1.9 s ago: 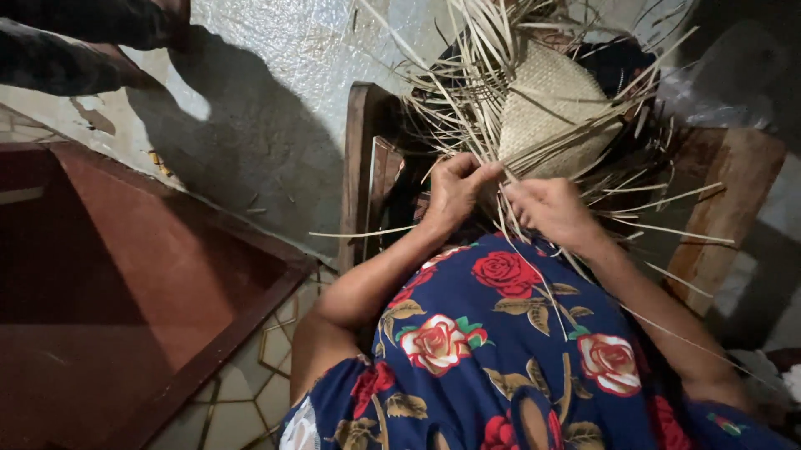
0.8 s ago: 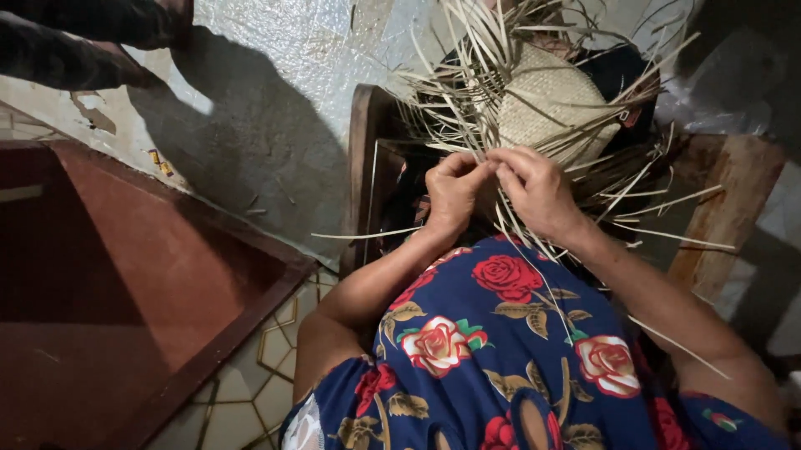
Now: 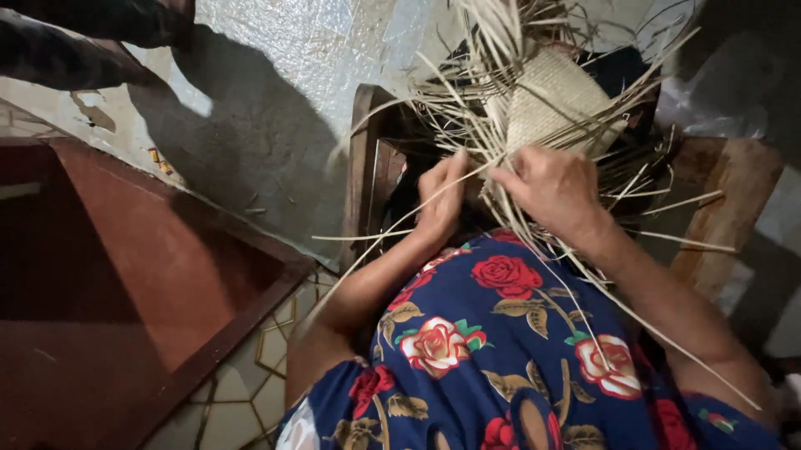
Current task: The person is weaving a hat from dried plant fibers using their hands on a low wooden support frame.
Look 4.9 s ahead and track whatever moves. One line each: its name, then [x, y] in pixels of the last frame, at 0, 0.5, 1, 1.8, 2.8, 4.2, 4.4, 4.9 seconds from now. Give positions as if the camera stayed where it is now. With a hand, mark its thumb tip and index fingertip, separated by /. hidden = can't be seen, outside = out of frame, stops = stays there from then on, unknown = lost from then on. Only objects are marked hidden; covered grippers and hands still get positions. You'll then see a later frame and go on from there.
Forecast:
left hand: [461, 154]/[468, 177] [492, 174]/[479, 169] [480, 182]/[475, 180] [486, 184]/[489, 186] [497, 189]/[493, 183] [497, 183]/[496, 179] [496, 182]/[496, 180] [494, 188]/[492, 184]
right hand: [492, 177]/[524, 176] [497, 195]/[513, 203] [488, 180]/[488, 175] [470, 179]/[482, 175] [496, 182]/[494, 163] [506, 199]/[512, 195] [506, 204]/[510, 208] [499, 203]/[507, 201]

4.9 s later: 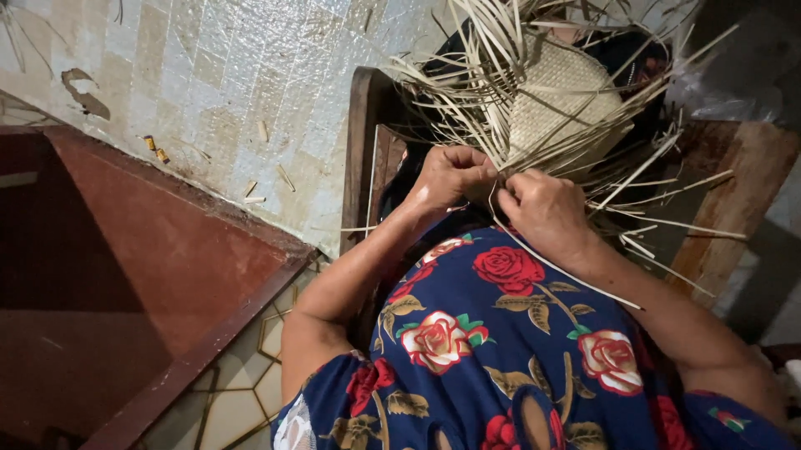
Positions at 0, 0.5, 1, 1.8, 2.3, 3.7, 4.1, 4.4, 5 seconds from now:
left hand: [497, 177]/[495, 173] [498, 173]/[494, 165] [495, 172]/[494, 168] [499, 174]/[497, 175] [502, 177]/[497, 176] [504, 169]/[503, 168] [507, 159]/[497, 172] [512, 163]/[505, 148] [509, 165]/[495, 170]
right hand: [502, 193]/[511, 191] [509, 190]/[506, 189] [501, 159]/[495, 144] [507, 192]/[508, 191] [505, 167]/[506, 158] [501, 170]/[511, 169] [544, 210]/[582, 172] [519, 212]/[532, 179] [523, 212]/[527, 213]

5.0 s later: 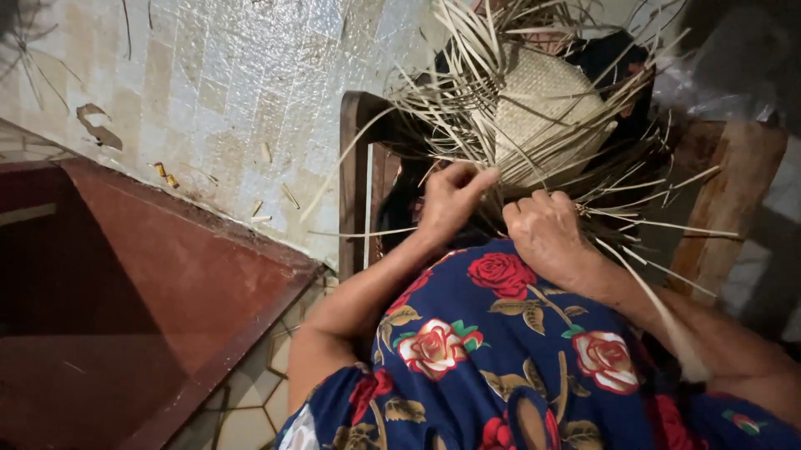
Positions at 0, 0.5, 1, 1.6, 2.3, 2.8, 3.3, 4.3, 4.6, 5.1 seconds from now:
partly woven straw hat: [542, 112] [537, 110] [530, 104] [534, 106] [529, 108] stops
left hand: [497, 174]/[485, 180] [492, 170]/[481, 173] [487, 167]/[479, 163] [471, 172]/[474, 180] [480, 185]/[473, 181] [480, 192]/[476, 194] [480, 184]/[480, 186] [480, 184]/[478, 181] [475, 178]/[473, 185] [476, 174]/[476, 174]
right hand: [514, 220]/[518, 221] [522, 188]/[516, 181] [496, 156]/[477, 148] [452, 203]/[452, 206] [487, 201]/[502, 209] [459, 174]/[462, 166] [479, 202]/[477, 196] [482, 179]/[478, 173] [606, 79]/[625, 74] [466, 222]/[459, 216]

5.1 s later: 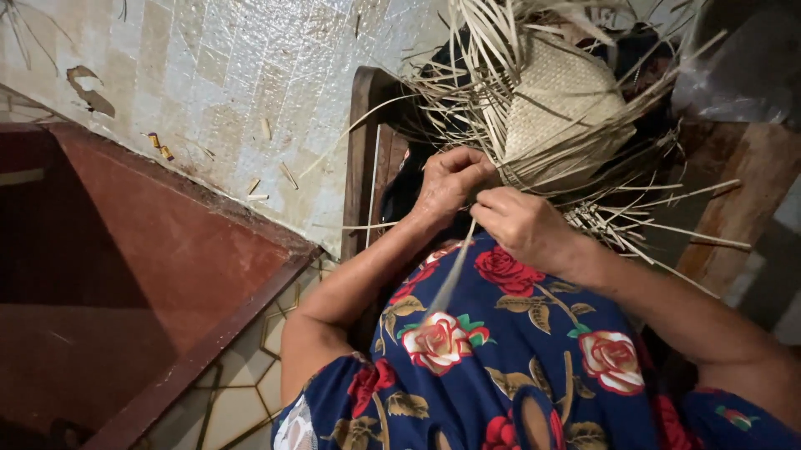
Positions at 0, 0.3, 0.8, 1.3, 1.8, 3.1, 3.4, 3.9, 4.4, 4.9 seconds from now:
left hand: [494, 164]/[493, 164] [496, 170]/[496, 169] [500, 176]/[498, 173] [504, 175]/[502, 171] [495, 169]/[491, 170] [503, 158]/[499, 157] [503, 163]/[498, 168] [498, 149]/[502, 153] [512, 165]/[505, 162] [499, 169]/[499, 166]
right hand: [480, 213]/[473, 207] [509, 188]/[512, 186] [522, 189]/[514, 190] [518, 191]/[520, 185] [511, 161]/[494, 142] [515, 185]/[516, 177] [517, 154]/[506, 133] [509, 181]/[518, 181] [518, 184]/[526, 183] [511, 172]/[516, 161]

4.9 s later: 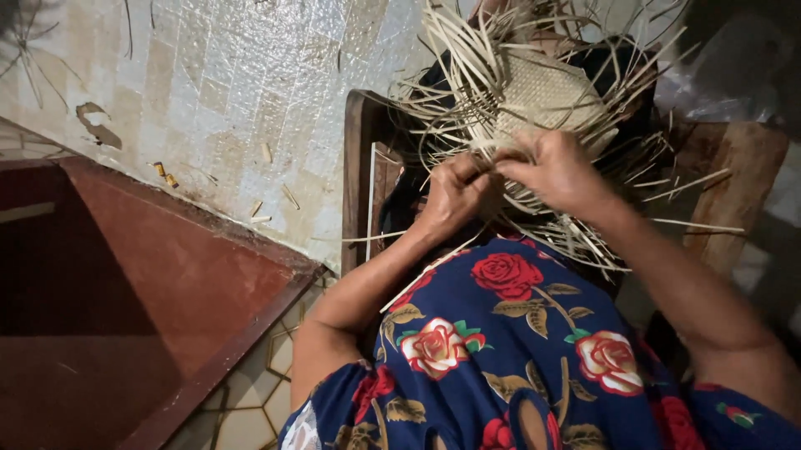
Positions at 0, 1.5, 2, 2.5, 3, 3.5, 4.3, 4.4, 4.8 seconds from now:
left hand: [487, 178]/[487, 175] [493, 164]/[485, 174] [501, 166]/[490, 164] [498, 157]/[485, 152] [469, 153]/[476, 165] [481, 163]/[461, 169] [477, 185]/[476, 179] [480, 190]/[479, 188] [483, 188]/[485, 185]
right hand: [498, 179]/[501, 168] [586, 203]/[584, 203] [509, 162]/[493, 150] [495, 158]/[485, 147] [469, 180]/[471, 176] [496, 190]/[510, 201] [475, 173]/[472, 162] [463, 175]/[465, 167] [483, 206]/[486, 202]

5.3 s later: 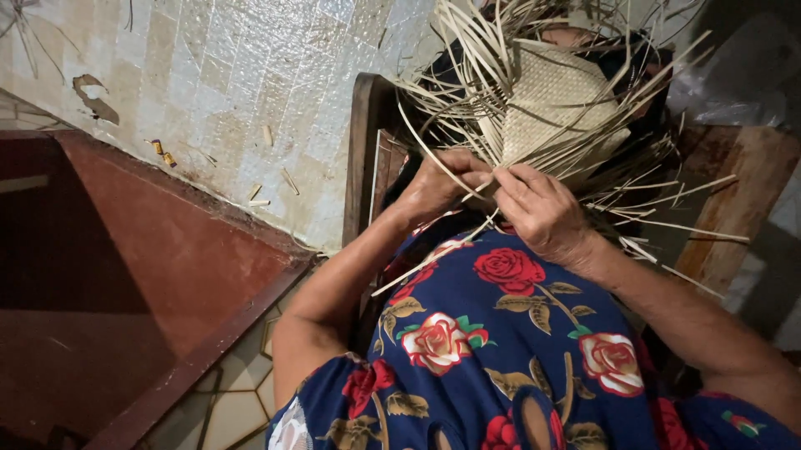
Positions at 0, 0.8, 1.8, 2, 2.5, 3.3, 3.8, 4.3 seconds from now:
left hand: [492, 181]/[495, 175] [492, 174]/[490, 182] [499, 172]/[497, 170] [497, 172]/[493, 170] [501, 176]/[499, 174] [494, 173]/[494, 170] [502, 167]/[494, 174] [499, 176]/[493, 178]
right hand: [495, 196]/[498, 192] [624, 79]/[653, 81] [515, 193]/[517, 189] [505, 188]/[509, 191] [514, 204]/[517, 195] [492, 171]/[492, 158] [533, 188]/[519, 188] [516, 171]/[494, 160]

